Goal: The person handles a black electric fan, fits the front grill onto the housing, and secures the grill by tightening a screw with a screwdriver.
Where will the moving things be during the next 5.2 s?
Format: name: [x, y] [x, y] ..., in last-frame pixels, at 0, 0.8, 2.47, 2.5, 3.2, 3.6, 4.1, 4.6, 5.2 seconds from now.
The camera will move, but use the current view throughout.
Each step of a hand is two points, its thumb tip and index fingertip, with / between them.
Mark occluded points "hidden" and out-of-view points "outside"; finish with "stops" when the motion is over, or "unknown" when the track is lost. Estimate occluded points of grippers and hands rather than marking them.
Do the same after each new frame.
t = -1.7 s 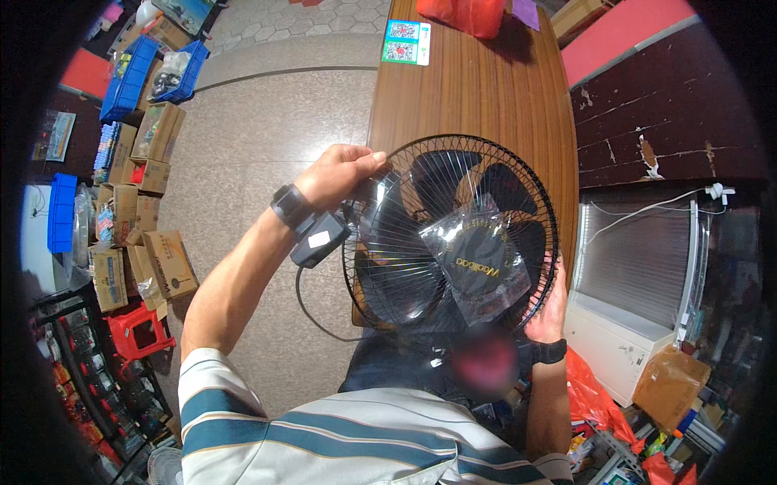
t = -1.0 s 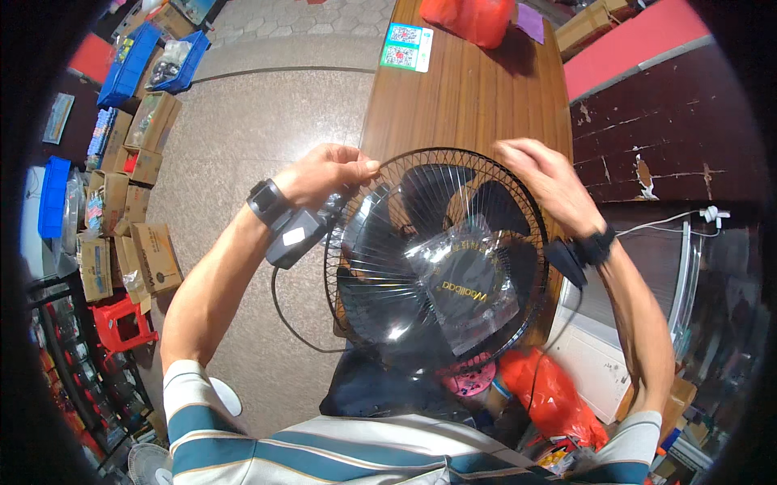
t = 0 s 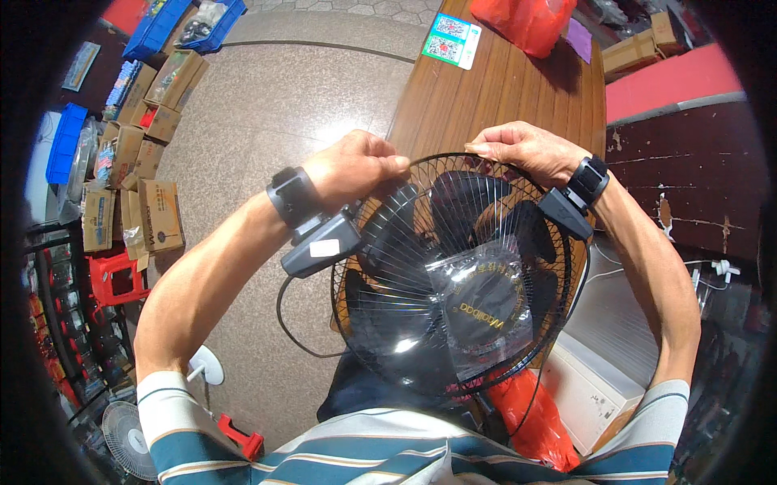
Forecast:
black electric fan head with wire grill: [450, 273] [450, 271] [464, 272] [464, 272] [458, 271] [453, 273] [451, 272] [449, 279] [458, 289]
left hand: [405, 162]/[401, 173] [403, 170]/[398, 176] [478, 149]/[457, 153] [482, 148]/[461, 150] [492, 154]/[473, 147] [443, 157]/[429, 156] [432, 158]/[419, 157] [366, 197]/[368, 204] [344, 215]/[353, 214]
right hand: [470, 153]/[467, 163] [485, 154]/[486, 171] [549, 196]/[534, 210] [549, 196]/[534, 210] [551, 195]/[534, 202] [558, 216]/[544, 222] [562, 227]/[546, 228] [567, 255]/[555, 256] [568, 258]/[556, 261]

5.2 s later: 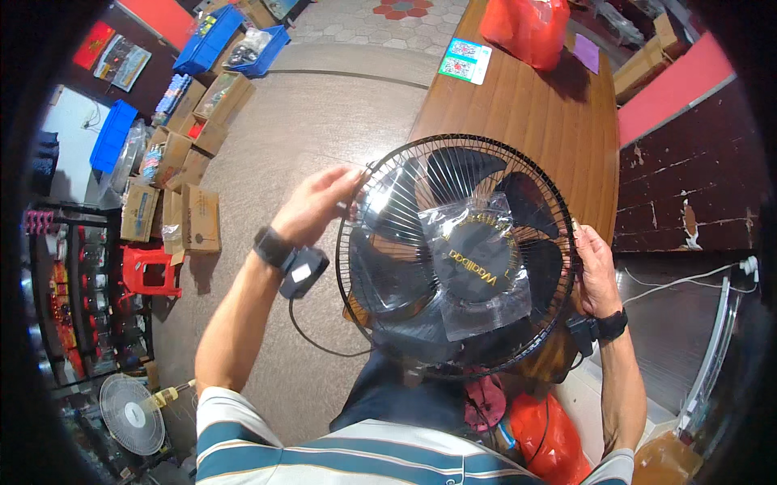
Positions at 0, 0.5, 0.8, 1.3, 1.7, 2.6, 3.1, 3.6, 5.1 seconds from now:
black electric fan head with wire grill: [456, 255] [461, 257] [461, 256] [458, 254] [458, 254] [443, 241] [449, 231] [542, 248] [58, 352]
left hand: [352, 178]/[363, 183] [338, 212]/[347, 213] [339, 215]/[349, 214] [348, 302]/[379, 288] [351, 296]/[390, 280] [316, 260]/[358, 251] [287, 248]/[339, 240] [235, 258]/[327, 246] [100, 404]/[106, 387]
right hand: [571, 230]/[561, 236] [573, 228]/[564, 232] [573, 229]/[560, 230] [518, 285]/[505, 284] [496, 282]/[483, 281] [491, 265]/[477, 265] [500, 253]/[482, 251] [606, 309]/[568, 282] [71, 401]/[75, 371]

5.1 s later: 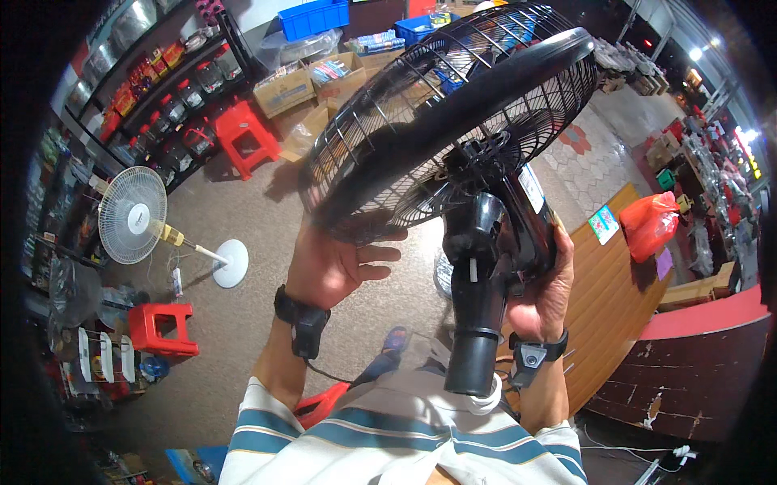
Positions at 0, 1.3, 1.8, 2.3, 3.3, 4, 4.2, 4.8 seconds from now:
black electric fan head with wire grill: [455, 152] [456, 182] [477, 247] [484, 282] [496, 267] [486, 263] [489, 270] [539, 327]
left hand: [318, 199]/[379, 206] [316, 205]/[360, 203] [315, 194]/[367, 198] [336, 217]/[370, 209] [387, 212]/[415, 220] [412, 250]/[430, 254] [416, 261]/[435, 269] [490, 315]/[503, 320]
right hand: [560, 228]/[525, 208] [537, 240]/[508, 227] [525, 317]/[508, 310] [525, 334]/[506, 324] [536, 321]/[507, 298] [535, 338]/[514, 319] [548, 343]/[522, 326] [584, 377]/[577, 368]

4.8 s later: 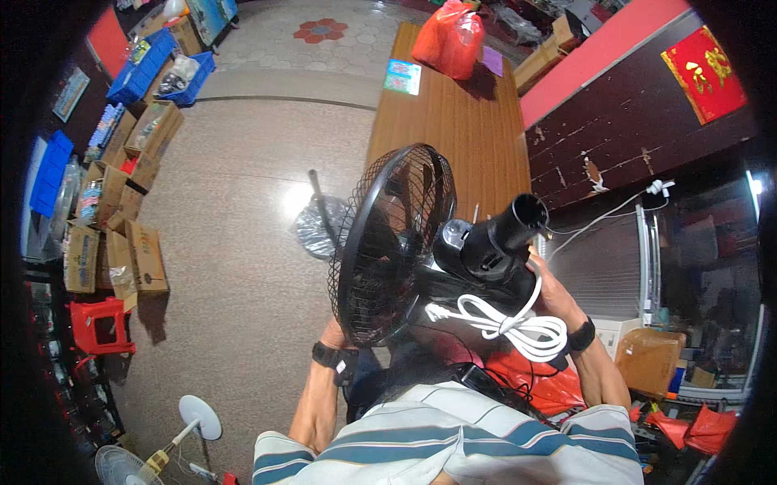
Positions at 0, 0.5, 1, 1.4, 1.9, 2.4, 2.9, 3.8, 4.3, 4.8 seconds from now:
black electric fan head with wire grill: [419, 252] [463, 254] [460, 252] [466, 205] [519, 132] [497, 171] [426, 182] [410, 206] [420, 205] [418, 201]
screwdriver with red handle: [474, 235] [474, 235] [474, 235] [474, 235] [474, 235] [474, 235] [474, 235] [474, 235] [474, 235] [504, 218]
left hand: [361, 289]/[378, 274] [404, 298]/[428, 290] [395, 289]/[429, 282] [388, 251]/[375, 203] [474, 108]/[466, 111] [381, 124]/[385, 125] [354, 139]/[363, 139] [365, 149]/[369, 142] [359, 148]/[367, 152] [315, 208]/[321, 211]
right hand: [518, 259]/[500, 250] [561, 224]/[543, 215] [554, 206]/[532, 203] [548, 223]/[520, 209] [547, 188]/[527, 169] [562, 209]/[523, 177] [454, 226]/[443, 214] [419, 262]/[416, 248] [457, 273]/[466, 273] [480, 234]/[490, 234]

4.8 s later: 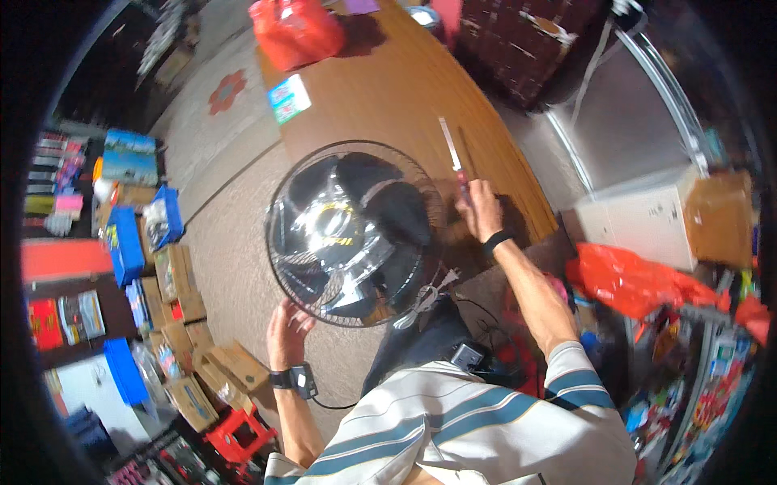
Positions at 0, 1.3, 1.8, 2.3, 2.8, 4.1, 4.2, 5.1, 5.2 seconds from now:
black electric fan head with wire grill: [356, 233] [356, 233] [356, 233] [356, 233] [351, 228] [374, 214] [373, 214] stops
screwdriver with yellow-green handle: hidden [471, 267] [495, 286] [499, 144] [463, 133] [338, 136] [327, 137] [255, 366] [264, 370]
screwdriver with red handle: [460, 173] [384, 218] [384, 218] [480, 142] [417, 122] hidden hidden hidden hidden
left hand: [273, 309]/[285, 299] [281, 330]/[297, 324] [259, 313]/[272, 310] [270, 317]/[279, 317] [258, 274]/[276, 267] [320, 314]/[337, 307] [319, 316]/[336, 310] [286, 382]/[298, 381] [295, 388]/[309, 382]
right hand: [453, 199]/[464, 190] [464, 273]/[472, 254] [486, 271]/[489, 265] [502, 157]/[503, 150] [450, 144]/[450, 135] [361, 138]/[380, 141] [353, 139]/[370, 143] [271, 364]/[276, 348] [279, 371]/[283, 350]

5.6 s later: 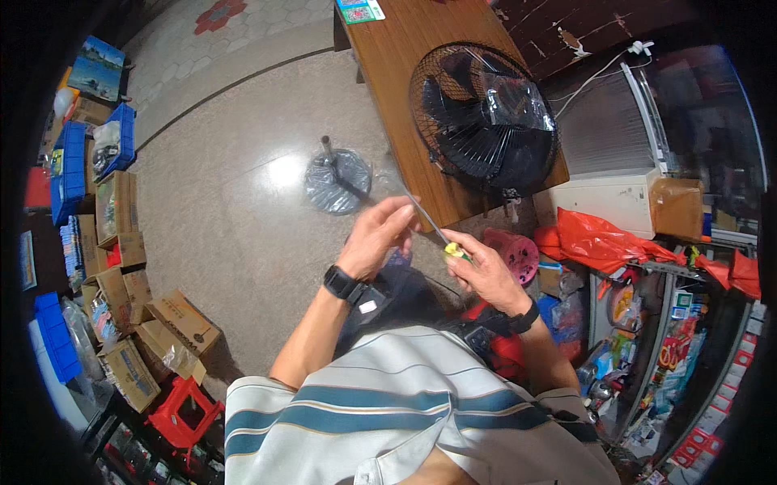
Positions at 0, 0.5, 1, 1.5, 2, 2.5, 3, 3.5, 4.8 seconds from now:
screwdriver with yellow-green handle: [450, 247] [543, 253] [563, 139] [534, 95] [534, 95] [534, 95] hidden hidden hidden
screwdriver with red handle: hidden hidden [527, 89] [521, 78] [520, 72] [587, 104] [657, 94] hidden [643, 178]
left hand: [403, 211]/[414, 208] [480, 225]/[481, 230] [447, 227]/[445, 235] [437, 229]/[434, 235] [449, 218]/[444, 223] [478, 215]/[474, 227] [634, 263]/[645, 253] [683, 333]/[694, 313] [617, 284]/[618, 278]
right hand: [446, 262]/[438, 235] [533, 266]/[528, 252] [548, 147]/[550, 140] [521, 89]/[521, 77] [519, 83]/[519, 78] [583, 104]/[576, 103] [634, 102]/[642, 97] [514, 129]/[519, 113] [611, 184]/[616, 162]

